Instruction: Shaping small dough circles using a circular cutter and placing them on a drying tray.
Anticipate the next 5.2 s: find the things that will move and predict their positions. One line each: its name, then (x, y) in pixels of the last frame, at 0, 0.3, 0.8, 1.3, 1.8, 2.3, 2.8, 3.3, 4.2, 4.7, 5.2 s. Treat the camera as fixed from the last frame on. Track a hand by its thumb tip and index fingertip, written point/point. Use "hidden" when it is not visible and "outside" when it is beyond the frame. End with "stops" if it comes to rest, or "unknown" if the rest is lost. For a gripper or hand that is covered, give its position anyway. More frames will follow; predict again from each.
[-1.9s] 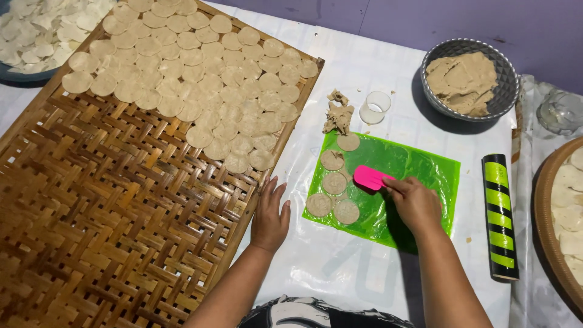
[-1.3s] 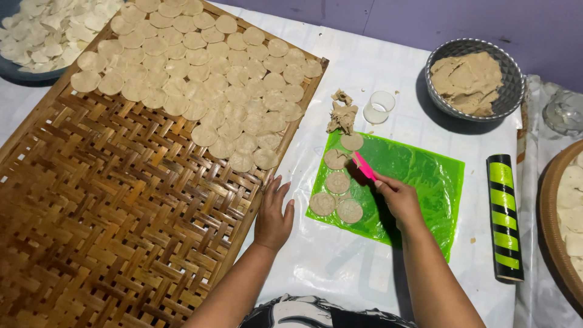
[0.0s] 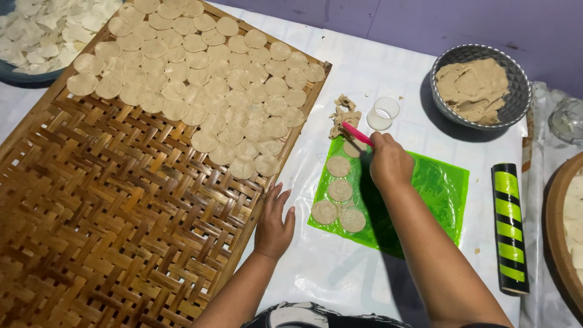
pink spatula: (359, 135) (355, 122) (358, 126) (397, 193) (387, 217) (366, 211) (380, 213) (389, 211) (357, 210) (400, 220) (406, 211)
left hand: (291, 209)/(288, 192) (291, 209)/(288, 192) (290, 209)/(288, 192) (290, 208)/(288, 191) (289, 208)/(288, 193) (295, 209)/(293, 195) (340, 214)/(338, 204) (346, 205)/(349, 202) (335, 191)/(336, 187) (337, 124)/(340, 120) (361, 122)/(358, 97)
right hand: (378, 147)/(374, 143) (366, 137)/(370, 129) (366, 143)/(361, 134) (409, 214)/(406, 200) (393, 237)/(394, 218) (373, 227)/(376, 211) (387, 231)/(390, 213) (398, 230)/(398, 216) (370, 227)/(364, 216) (409, 236)/(401, 224) (415, 231)/(412, 220)

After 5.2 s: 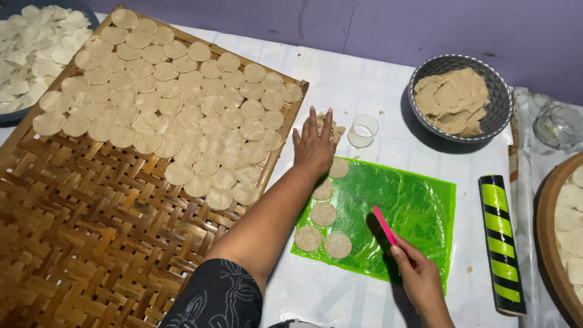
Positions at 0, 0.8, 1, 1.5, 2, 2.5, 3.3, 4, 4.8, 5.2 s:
pink spatula: (385, 227) (355, 178) (359, 175) (357, 173) (328, 192) (321, 211) (364, 230) (372, 264) (357, 253) (346, 246)
dough circle: (338, 168) (338, 168) (338, 168) (334, 167) (306, 185) (219, 183) (163, 169) (154, 171) stops
dough circle: (338, 245) (338, 245) (338, 245) (338, 245) (338, 245) (338, 245) (338, 245) (338, 245) (331, 246) (326, 240)
left hand: (334, 139)/(329, 115) (298, 216)/(290, 192) (298, 218)/(292, 194) (298, 216)/(295, 195) (288, 182)/(302, 188) (228, 181)/(227, 178) (149, 167)/(149, 164) (281, 251)/(281, 233) (282, 253)/(282, 237) (279, 242)/(285, 235)
right hand: (395, 248)/(392, 235) (359, 194)/(362, 182) (366, 187)/(369, 177) (364, 184)/(361, 174) (340, 208)/(334, 191) (334, 227)/(331, 211) (374, 250)/(374, 229) (376, 278)/(385, 266) (359, 269)/(362, 255) (350, 264)/(352, 246)

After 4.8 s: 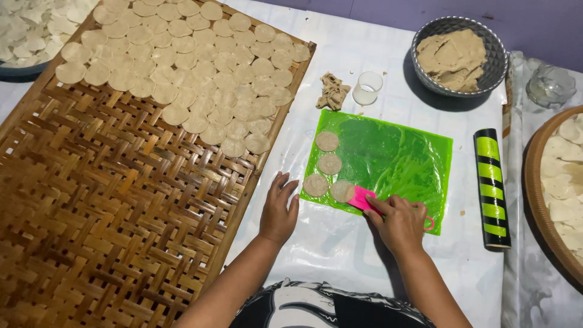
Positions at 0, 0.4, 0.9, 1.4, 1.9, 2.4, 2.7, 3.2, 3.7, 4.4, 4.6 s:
pink spatula: (366, 200) (356, 193) (343, 198) (354, 205) (363, 205) (362, 187) (361, 161) (350, 153) (322, 163) (328, 182) (338, 189)
dough circle: (343, 191) (338, 186) (319, 188) (190, 143) (164, 117) (154, 116) stops
dough circle: (327, 141) (327, 141) (327, 141) (327, 141) (327, 141) (327, 141) (327, 141) (329, 142) (300, 157) (138, 124) (144, 117)
left hand: (296, 197)/(297, 183) (294, 187)/(299, 183) (311, 189)/(313, 186) (190, 142)/(188, 136) (147, 117)/(148, 110) (156, 120)/(147, 109) (258, 177)/(259, 162) (279, 195)/(284, 181) (280, 159)/(297, 164) (136, 122)/(136, 118) (131, 111)/(131, 108)
right hand: (368, 213)/(371, 201) (359, 209)/(362, 193) (347, 215)/(347, 198) (361, 222)/(364, 205) (368, 224)/(373, 203) (365, 201)/(372, 186) (363, 173)/(369, 163) (350, 164)/(355, 155) (327, 178)/(326, 161) (335, 197)/(336, 181) (345, 206)/(346, 189)

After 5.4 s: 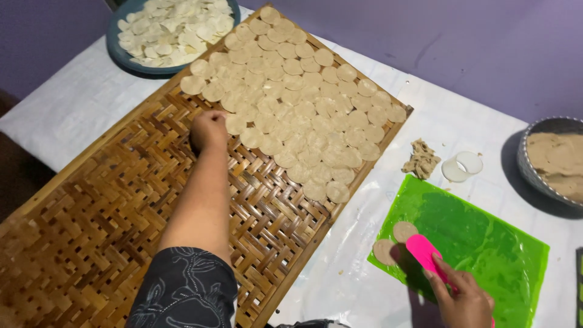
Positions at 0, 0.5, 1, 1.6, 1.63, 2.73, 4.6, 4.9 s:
pink spatula: (427, 255) (436, 259) (433, 242) (420, 225) (422, 225) (447, 257) hidden (450, 269)
dough circle: (405, 231) (405, 231) (409, 225) (403, 224) (403, 224) (386, 217) (212, 111) (216, 109)
left hand: (225, 117)/(223, 115) (282, 150)/(282, 140) (336, 210)/(339, 197) (364, 217)/(368, 211) (366, 216)/(370, 211) (384, 210)/(381, 203) (203, 97)/(193, 82) (201, 96)/(190, 81)
right hand: (429, 277)/(439, 259) (439, 275)/(448, 265) (434, 259)/(440, 249) (425, 244)/(427, 226) (426, 244)/(428, 226) (445, 271)/(455, 256) unknown

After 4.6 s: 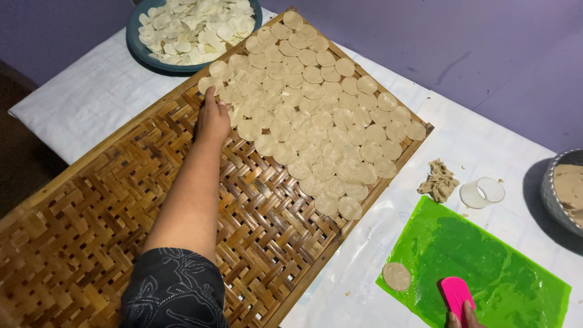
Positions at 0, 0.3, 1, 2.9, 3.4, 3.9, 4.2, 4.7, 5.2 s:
pink spatula: hidden (458, 298) (445, 305) (418, 285) (420, 293) (422, 300) (458, 323) (475, 249) (463, 184)
dough circle: (396, 276) (396, 276) (396, 276) (225, 145) (211, 110) (208, 115) (218, 107) stops
pile of dough scraps: (438, 181) (438, 181) (438, 181) (438, 181) (438, 181) (438, 181) (438, 181) (438, 181) (448, 166)
left hand: (222, 101)/(212, 85) (219, 100)/(209, 84) (362, 247)/(366, 222) (221, 144)/(223, 138) (204, 102)/(203, 99) (194, 106)/(195, 105) (232, 121)/(222, 100) (400, 249)/(410, 233) (429, 176)/(443, 162)

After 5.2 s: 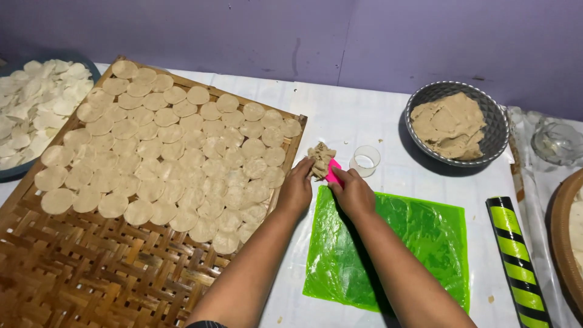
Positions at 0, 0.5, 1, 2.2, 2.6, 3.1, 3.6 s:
pink spatula: (334, 173) (409, 253) (410, 254) (470, 268) (473, 286) stops
green and black striped rolling pin: (516, 265) (516, 265) (516, 265) (516, 265) (521, 253) (504, 251) (394, 235)
pile of dough scraps: (321, 160) (386, 232) (387, 247) (394, 249) stops
small clump of dough scraps: hidden (325, 164) (325, 164) (331, 164) (352, 184) hidden hidden
left hand: (307, 178)/(312, 160) (367, 259)/(384, 239) (339, 286)/(333, 261) (337, 176)/(327, 150) (357, 190)/(350, 173) (398, 248)/(388, 213) (378, 217)/(376, 197)
right hand: (330, 184)/(334, 168) (403, 267)/(417, 236) (421, 286)/(413, 252) (473, 292)/(474, 270) (509, 296)/(523, 278) (512, 294)/(539, 278) (408, 246)/(423, 223)

